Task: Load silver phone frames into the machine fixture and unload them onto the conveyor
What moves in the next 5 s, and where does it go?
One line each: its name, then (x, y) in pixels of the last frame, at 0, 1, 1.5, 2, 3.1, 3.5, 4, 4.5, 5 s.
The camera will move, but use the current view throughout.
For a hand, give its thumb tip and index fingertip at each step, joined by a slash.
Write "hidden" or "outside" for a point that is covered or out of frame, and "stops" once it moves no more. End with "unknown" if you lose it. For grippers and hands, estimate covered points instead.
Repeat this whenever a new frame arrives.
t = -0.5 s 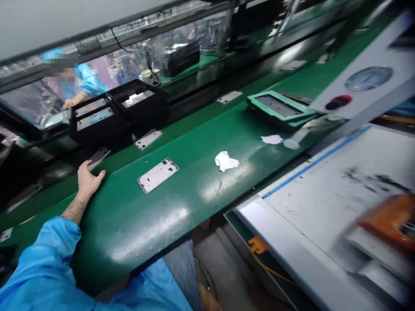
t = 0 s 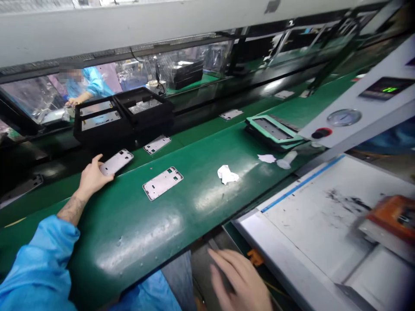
silver phone frame: (163, 183) (171, 188) (191, 192) outside (224, 298) stops
silver phone frame: (116, 162) (153, 181) (153, 181) (153, 181) hidden hidden hidden hidden hidden
silver phone frame: (21, 190) (77, 187) (103, 186) hidden hidden hidden hidden hidden hidden
right hand: (220, 267)/(213, 251) (160, 210)/(176, 178) (195, 208)/(204, 183) outside/(225, 298) outside/(224, 273) outside/(222, 271) stops

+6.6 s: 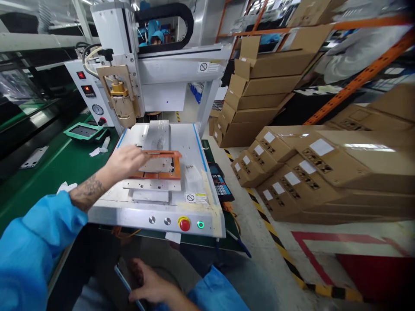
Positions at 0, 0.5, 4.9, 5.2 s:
silver phone frame: (129, 288) (117, 296) (138, 143) (138, 143)
silver phone frame: hidden hidden (127, 272) (127, 281)
silver phone frame: (156, 164) (156, 164) (12, 169) (12, 169)
orange hinged fixture lid: (154, 161) (145, 143) stops
left hand: (149, 158)/(148, 158) (151, 173)/(159, 149) (53, 264)/(55, 250) (80, 218)/(80, 212)
right hand: (128, 304)/(128, 260) outside/(122, 271) (125, 283)/(130, 248) (128, 309)/(126, 260)

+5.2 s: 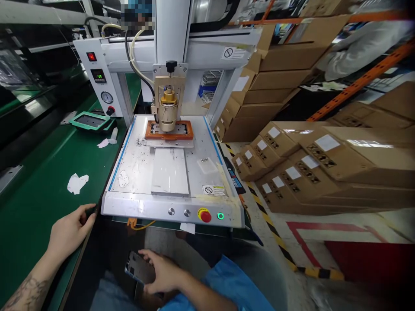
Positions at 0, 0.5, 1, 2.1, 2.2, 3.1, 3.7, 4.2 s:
silver phone frame: (143, 271) (142, 264) stops
left hand: (93, 212)/(92, 206) (93, 215)/(92, 208) (93, 215)/(92, 208) (92, 215)/(91, 209) (92, 215)/(92, 209) (93, 215)/(92, 208) (93, 215)/(92, 208) (142, 182)/(141, 180)
right hand: (146, 298)/(139, 252) (148, 290)/(139, 250) (148, 289)/(140, 249) (148, 290)/(140, 249) (148, 289)/(140, 249) (148, 289)/(140, 250) (149, 288)/(140, 250) (149, 285)/(139, 251)

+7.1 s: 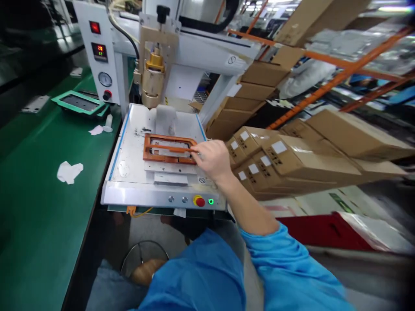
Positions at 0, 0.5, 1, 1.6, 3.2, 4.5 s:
silver phone frame: hidden outside outside outside (154, 257) (142, 252)
orange hinged fixture lid: (171, 146) (166, 132) stops
right hand: (195, 149)/(193, 147) (214, 216)/(212, 208) (120, 268)/(103, 270) outside (173, 262)/(141, 242) (147, 270)/(142, 235)

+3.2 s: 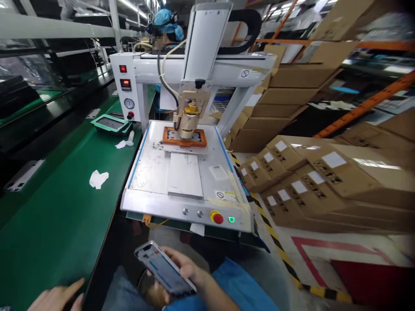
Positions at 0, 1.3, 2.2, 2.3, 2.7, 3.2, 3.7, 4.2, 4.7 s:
silver phone frame: (165, 270) (156, 266) (157, 265) (156, 265) (157, 265) (166, 265) (161, 267) (159, 266) (157, 272)
orange hinged fixture lid: (184, 137) (184, 137) (184, 137) (184, 137) (184, 137) (184, 137) (184, 137) (176, 157) (174, 161)
left hand: (87, 272)/(93, 249) (112, 230)/(110, 222) (113, 230)/(111, 223) (112, 230)/(111, 224) (112, 230)/(111, 223) (112, 231)/(112, 224) (114, 228)/(113, 221) (189, 175)/(189, 173) (190, 174)/(195, 175)
right hand: (183, 277)/(153, 251) (160, 286)/(156, 247) (160, 286)/(156, 249) (160, 286)/(156, 248) (160, 286)/(156, 249) (161, 256)/(160, 254) (162, 256)/(156, 255) (159, 263)/(156, 260) (160, 267)/(155, 264)

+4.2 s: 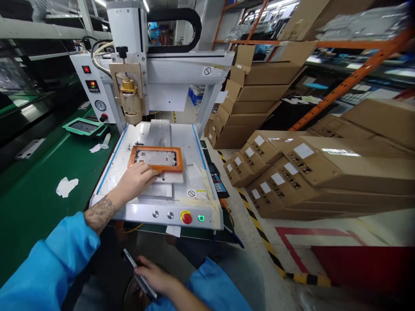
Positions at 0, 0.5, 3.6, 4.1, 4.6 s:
silver phone frame: (139, 273) (136, 280) (164, 140) stops
silver phone frame: hidden hidden outside (23, 248) (141, 272)
orange hinged fixture lid: (156, 158) (156, 162) (163, 141) stops
left hand: (156, 176)/(156, 174) (157, 175)/(162, 175) outside unknown
right hand: (134, 270)/(134, 267) (134, 275)/(131, 271) outside (32, 267)/(39, 235) (153, 300)/(144, 245)

